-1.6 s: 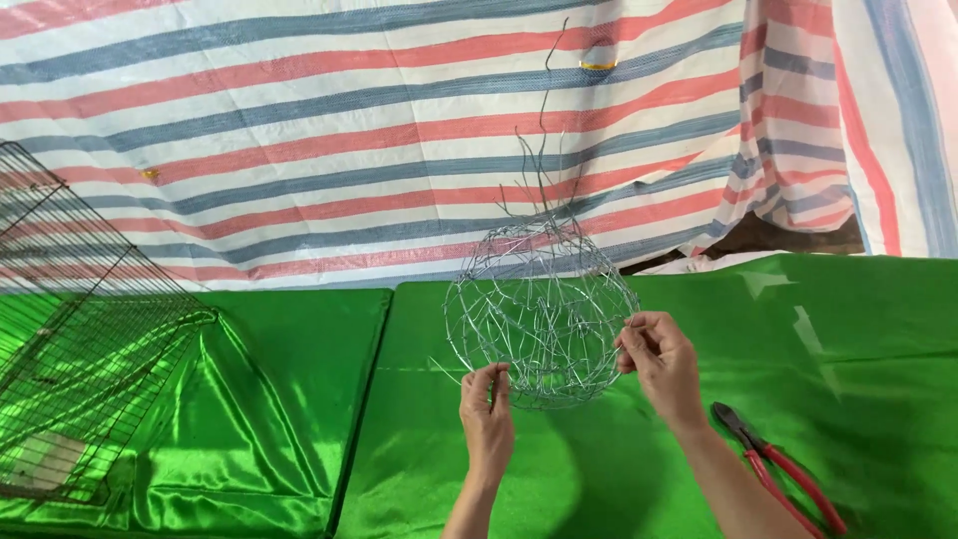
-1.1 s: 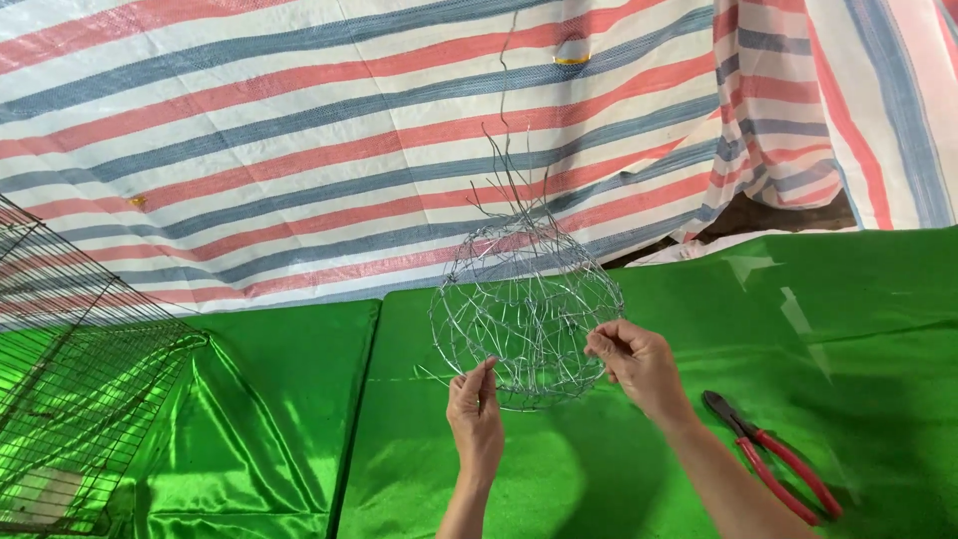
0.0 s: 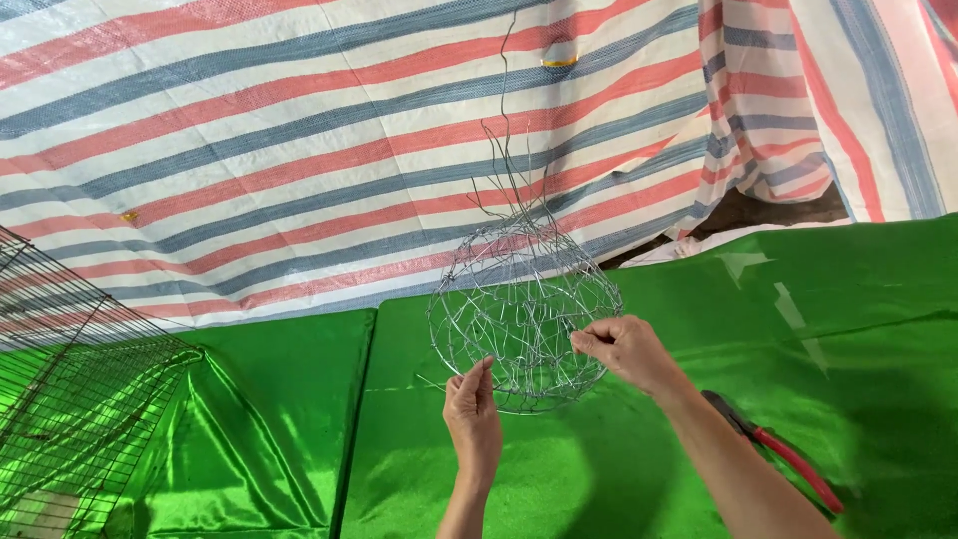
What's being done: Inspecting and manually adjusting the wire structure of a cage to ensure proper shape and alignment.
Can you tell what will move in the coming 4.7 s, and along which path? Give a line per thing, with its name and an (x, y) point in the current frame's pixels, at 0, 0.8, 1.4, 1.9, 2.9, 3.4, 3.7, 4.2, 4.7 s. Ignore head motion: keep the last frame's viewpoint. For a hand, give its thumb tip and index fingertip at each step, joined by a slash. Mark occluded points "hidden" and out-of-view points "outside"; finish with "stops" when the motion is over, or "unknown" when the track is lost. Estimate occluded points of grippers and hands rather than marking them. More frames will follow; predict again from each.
round silver wire cage: (524, 314) (525, 318) (524, 319) (523, 318) (523, 299) (532, 286) (520, 299) (518, 316) (524, 309)
left hand: (490, 381)/(489, 361) (489, 382)/(489, 361) (492, 385)/(491, 365) (489, 402)/(458, 385) (516, 403)/(511, 405) (544, 392)/(544, 387) (537, 399)/(538, 376) (515, 407)/(517, 386) (515, 386)/(521, 383)
right hand: (577, 341)/(576, 356) (575, 345)/(584, 365) (574, 340)/(580, 333) (573, 340)/(589, 309) (596, 280)/(595, 284) (611, 253)/(621, 265) (609, 259)/(608, 273) (591, 281)/(600, 272) (595, 295)/(602, 281)

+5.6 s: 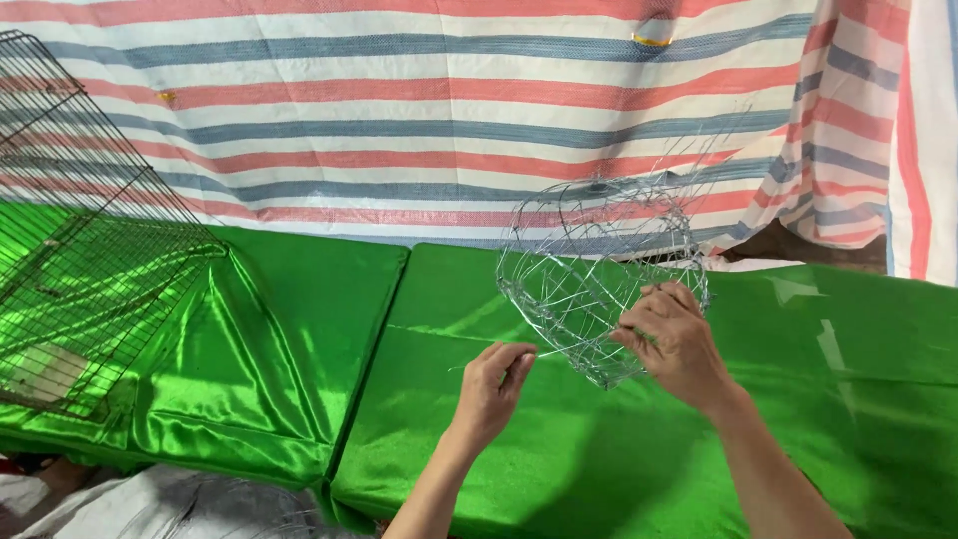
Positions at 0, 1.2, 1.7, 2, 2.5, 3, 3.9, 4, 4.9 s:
round silver wire cage: (599, 275) (606, 303) (613, 301) (613, 300) (615, 300) (612, 301) (615, 304) (614, 304) (611, 314)
left hand: (532, 356)/(537, 348) (541, 358)/(545, 376) (557, 362)/(552, 387) (561, 368)/(549, 393) (557, 372)/(548, 390) (524, 382)/(530, 383) (525, 357)/(523, 359) (517, 347)/(517, 353) (593, 310)/(607, 310)
right hand: (615, 329)/(624, 328) (686, 310)/(687, 310) (704, 309)/(701, 312) (706, 310)/(700, 307) (706, 314)/(701, 311) (700, 314)/(694, 307) (692, 314)/(685, 317) (690, 316)/(683, 320) (684, 316)/(680, 334)

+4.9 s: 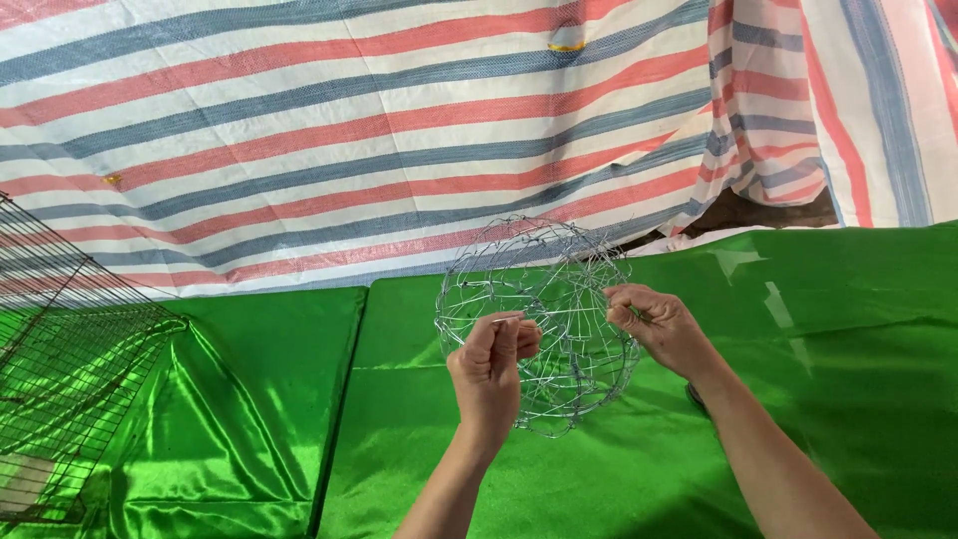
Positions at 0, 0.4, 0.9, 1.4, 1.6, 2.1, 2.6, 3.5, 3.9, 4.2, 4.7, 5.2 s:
round silver wire cage: (537, 322) (533, 322) (532, 328) (529, 326) (531, 327) (542, 327) (545, 330) (572, 319) (583, 321) (577, 324) (566, 330) (550, 327)
left hand: (511, 324)/(525, 321) (549, 329)/(558, 333) (568, 315)/(566, 329) (563, 336)/(549, 343) (569, 336)/(550, 345) (578, 362)/(560, 363) (615, 394)/(605, 357) (587, 406)/(598, 378) (618, 414)/(610, 426) (597, 407)/(597, 418) (578, 422)/(579, 437) (561, 405)/(565, 420)
right hand: (611, 310)/(612, 327) (606, 313)/(604, 327) (601, 323)/(601, 332) (598, 321)/(596, 318) (604, 332)/(611, 309) (566, 361)/(562, 349) (624, 320)/(614, 313) (671, 374)/(661, 373) (669, 381)/(654, 378) (661, 389)/(657, 376) (638, 391)/(629, 387) (620, 402)/(621, 372)

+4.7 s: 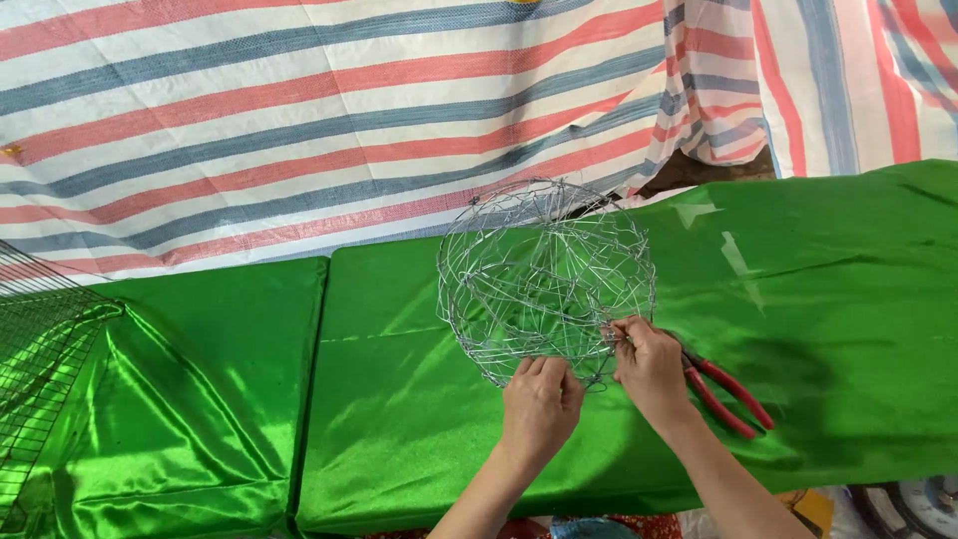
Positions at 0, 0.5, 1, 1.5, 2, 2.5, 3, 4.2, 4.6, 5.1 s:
round silver wire cage: (546, 284) (531, 281) (522, 283) (519, 284) (516, 284) (506, 285) (515, 282) (491, 324) (493, 324) (508, 323)
left hand: (563, 372)/(564, 386) (546, 358)/(550, 371) (527, 373)/(520, 386) (507, 379)/(493, 382) (492, 383)/(482, 393) (479, 394)/(472, 405) (474, 403)/(466, 411) (461, 299)/(458, 278) (479, 287)/(472, 282) (507, 297)/(495, 254)
right hand: (617, 339)/(609, 335) (601, 351)/(603, 321) (593, 341)/(580, 320) (595, 328)/(577, 324) (571, 342)/(566, 333) (559, 349)/(536, 333) (560, 336)/(565, 352) (461, 304)/(463, 283) (494, 310)/(486, 268) (517, 388)/(515, 375)

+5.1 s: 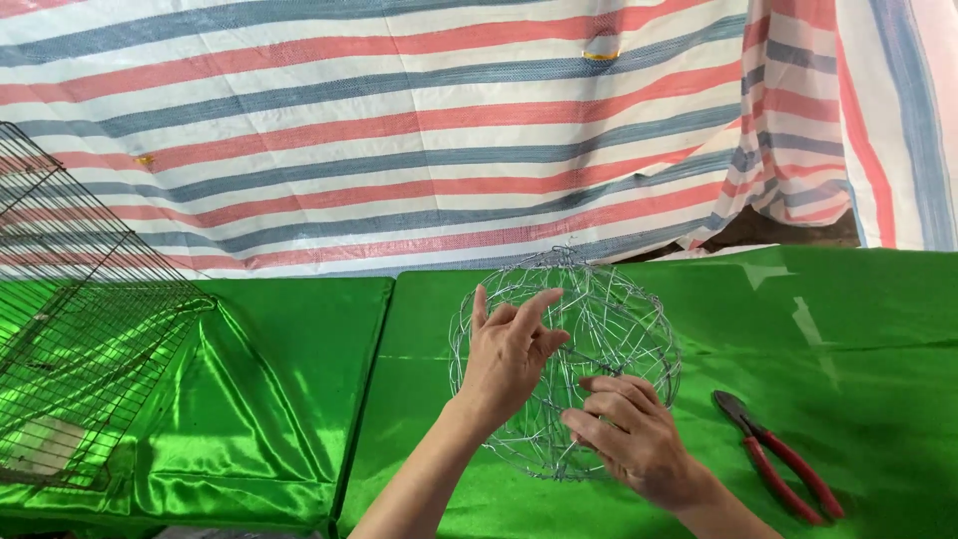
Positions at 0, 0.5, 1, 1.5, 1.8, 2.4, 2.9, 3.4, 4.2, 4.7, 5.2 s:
round silver wire cage: (564, 364) (583, 370) (592, 374) (594, 379) (590, 372) (563, 370) (533, 359) (566, 371) (574, 378) stops
left hand: (566, 338)/(558, 295) (617, 378)/(620, 330) (612, 379)/(617, 348) (602, 384)/(605, 365) (601, 365)/(581, 392) (563, 373)/(559, 383) (516, 353)/(510, 348) (568, 382)/(559, 397) (583, 401)/(573, 396) (590, 402)/(575, 404) (567, 438)/(566, 419)
right hand: (567, 429)/(566, 416) (622, 463)/(612, 450) (627, 491)/(619, 469) (613, 484)/(600, 460) (536, 531)/(544, 514) (589, 497)/(574, 483) (540, 443)/(526, 429) (548, 530)/(544, 517) outside (619, 486)/(597, 455) (610, 387)/(591, 378)

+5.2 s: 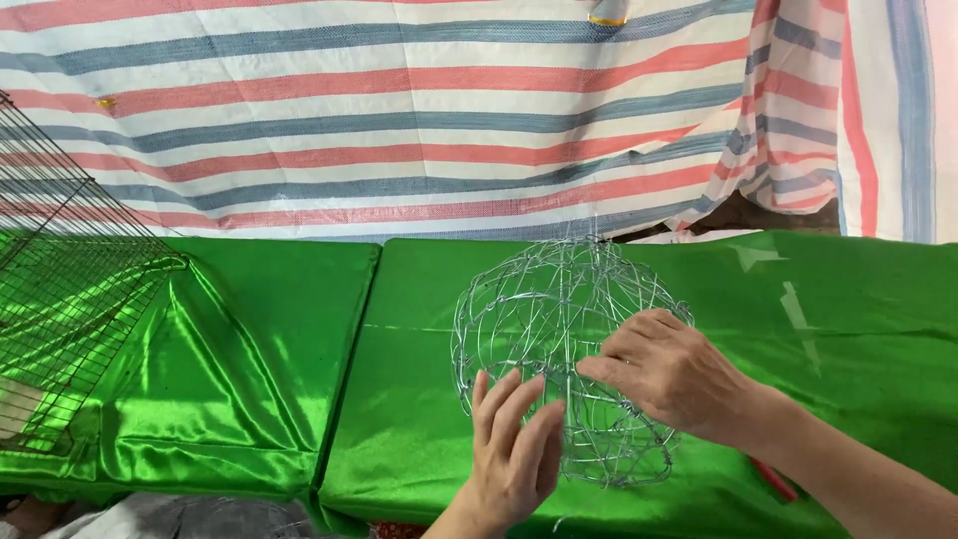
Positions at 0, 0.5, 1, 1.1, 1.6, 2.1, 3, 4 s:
left hand: (559, 421)/(560, 402) (550, 457)/(574, 466) (532, 449)/(543, 466) (529, 453)/(543, 460) (523, 442)/(514, 462) (558, 468)/(547, 467) (529, 520)/(536, 515) (542, 476)/(551, 458)
right hand: (604, 371)/(586, 361) (605, 372)/(596, 356) (614, 378)/(580, 349) (615, 379)/(582, 350) (628, 394)/(585, 383) (637, 373)/(590, 380) (633, 372)/(585, 380) (621, 371)/(571, 379)

